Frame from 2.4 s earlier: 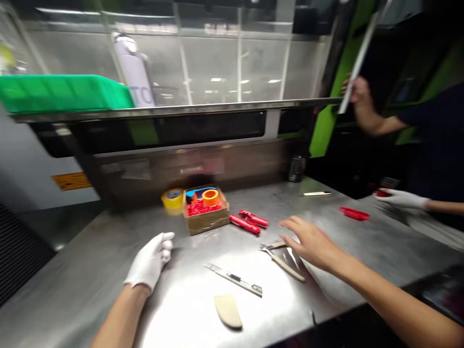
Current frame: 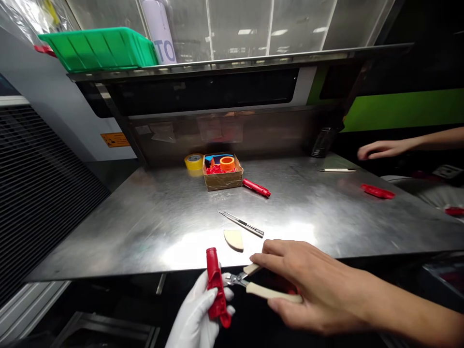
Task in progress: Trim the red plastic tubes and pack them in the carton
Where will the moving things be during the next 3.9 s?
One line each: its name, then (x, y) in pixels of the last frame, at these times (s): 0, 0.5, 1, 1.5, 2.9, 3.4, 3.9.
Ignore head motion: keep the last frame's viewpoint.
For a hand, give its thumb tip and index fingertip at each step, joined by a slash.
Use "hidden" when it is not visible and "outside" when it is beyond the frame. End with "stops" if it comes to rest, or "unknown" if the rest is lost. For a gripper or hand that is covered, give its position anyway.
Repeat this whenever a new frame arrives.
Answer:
cream-handled cutting pliers: (250, 282) (246, 308) (231, 297) (231, 305) (226, 297) (220, 293) (220, 292)
left hand: (220, 285)/(218, 265) (224, 291)/(219, 265) (227, 292)/(225, 266) (227, 293)/(226, 265) unknown
right hand: (279, 306)/(255, 273) (265, 325)/(257, 301) (247, 330)/(247, 301) (250, 328)/(250, 309) (246, 319)/(242, 300) (234, 307)/(235, 293) (233, 318)/(236, 294)

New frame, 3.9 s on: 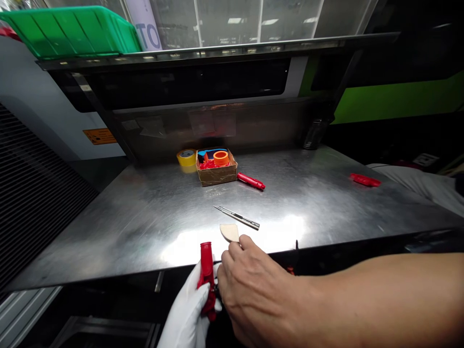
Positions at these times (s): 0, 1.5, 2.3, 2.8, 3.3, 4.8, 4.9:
cream-handled cutting pliers: (218, 286) hidden hidden (214, 283) (215, 282) (225, 272) (224, 271)
red plastic tube: (207, 279) (207, 280) (205, 276) (203, 274) (203, 275) (199, 267) (199, 267)
left hand: (214, 281)/(210, 253) (210, 279)/(210, 255) (207, 275)/(202, 254) (206, 279)/(200, 250) (204, 286)/(198, 254) (206, 266)/(206, 251) unknown
right hand: (231, 310)/(234, 287) (232, 301)/(235, 297) (235, 303)/(233, 294) (224, 300)/(227, 280) (226, 304)/(228, 284) (232, 263)/(250, 284) (230, 262)/(249, 283)

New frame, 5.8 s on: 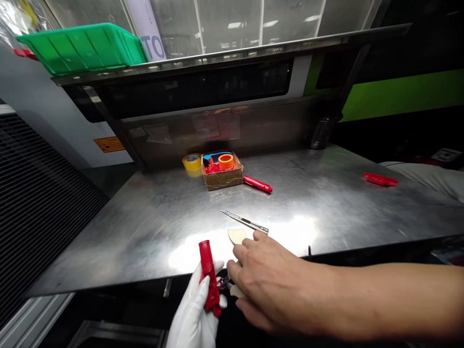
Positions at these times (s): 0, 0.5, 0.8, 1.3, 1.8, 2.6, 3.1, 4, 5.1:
cream-handled cutting pliers: (233, 287) (225, 287) (225, 286) (223, 285) (227, 289) (225, 282) (232, 287) (225, 272) (222, 155)
red plastic tube: (210, 277) (213, 277) (213, 278) (212, 277) (212, 278) (210, 275) (209, 273) (203, 265) hidden
left hand: (210, 278)/(205, 257) (213, 276)/(209, 254) (212, 275)/(210, 254) (212, 276)/(209, 254) (212, 275)/(207, 253) (211, 274)/(210, 252) (211, 278)/(207, 256) (203, 266)/(205, 253) unknown
right hand: (239, 303)/(245, 284) (236, 310)/(237, 283) (239, 306)/(240, 287) (237, 298)/(240, 285) (238, 305)/(240, 284) (235, 296)/(239, 281) (239, 302)/(242, 281) (226, 272)/(239, 279) (221, 159)/(227, 163)

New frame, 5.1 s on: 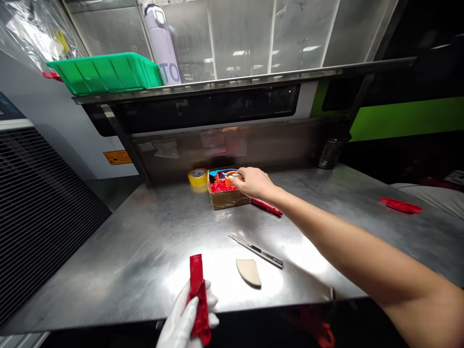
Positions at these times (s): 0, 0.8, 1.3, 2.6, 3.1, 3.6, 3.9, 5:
cream-handled cutting pliers: (233, 175) (280, 199) (259, 284) (248, 336) (245, 335) (241, 334) (239, 333) (237, 333)
red plastic tube: (266, 207) (271, 201) (224, 302) (233, 323) (229, 321) (222, 316) (222, 314) (222, 318)
right hand: (232, 179)/(238, 182) (276, 208)/(276, 204) (264, 326)/(257, 297) outside/(274, 346) outside outside/(255, 330) outside/(257, 338) outside/(258, 336)

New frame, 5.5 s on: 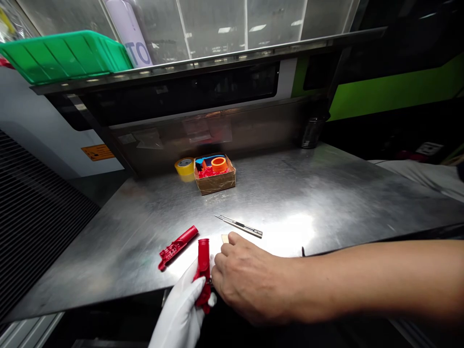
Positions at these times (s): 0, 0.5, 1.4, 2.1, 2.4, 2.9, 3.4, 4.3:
cream-handled cutting pliers: (212, 282) (208, 275) (218, 266) (223, 267) (218, 270) (223, 279) (210, 273) (220, 171)
red plastic tube: (203, 275) (199, 267) (199, 263) (202, 265) (204, 266) (205, 270) (194, 265) hidden
left hand: (204, 270)/(205, 250) (197, 266)/(198, 249) (205, 261)/(194, 239) unknown
right hand: (228, 290)/(229, 283) (224, 284)/(223, 273) (218, 269)/(233, 275) (227, 262)/(240, 279) (223, 270)/(242, 284) (228, 288)/(241, 285) (224, 278)/(240, 293) (217, 172)/(226, 178)

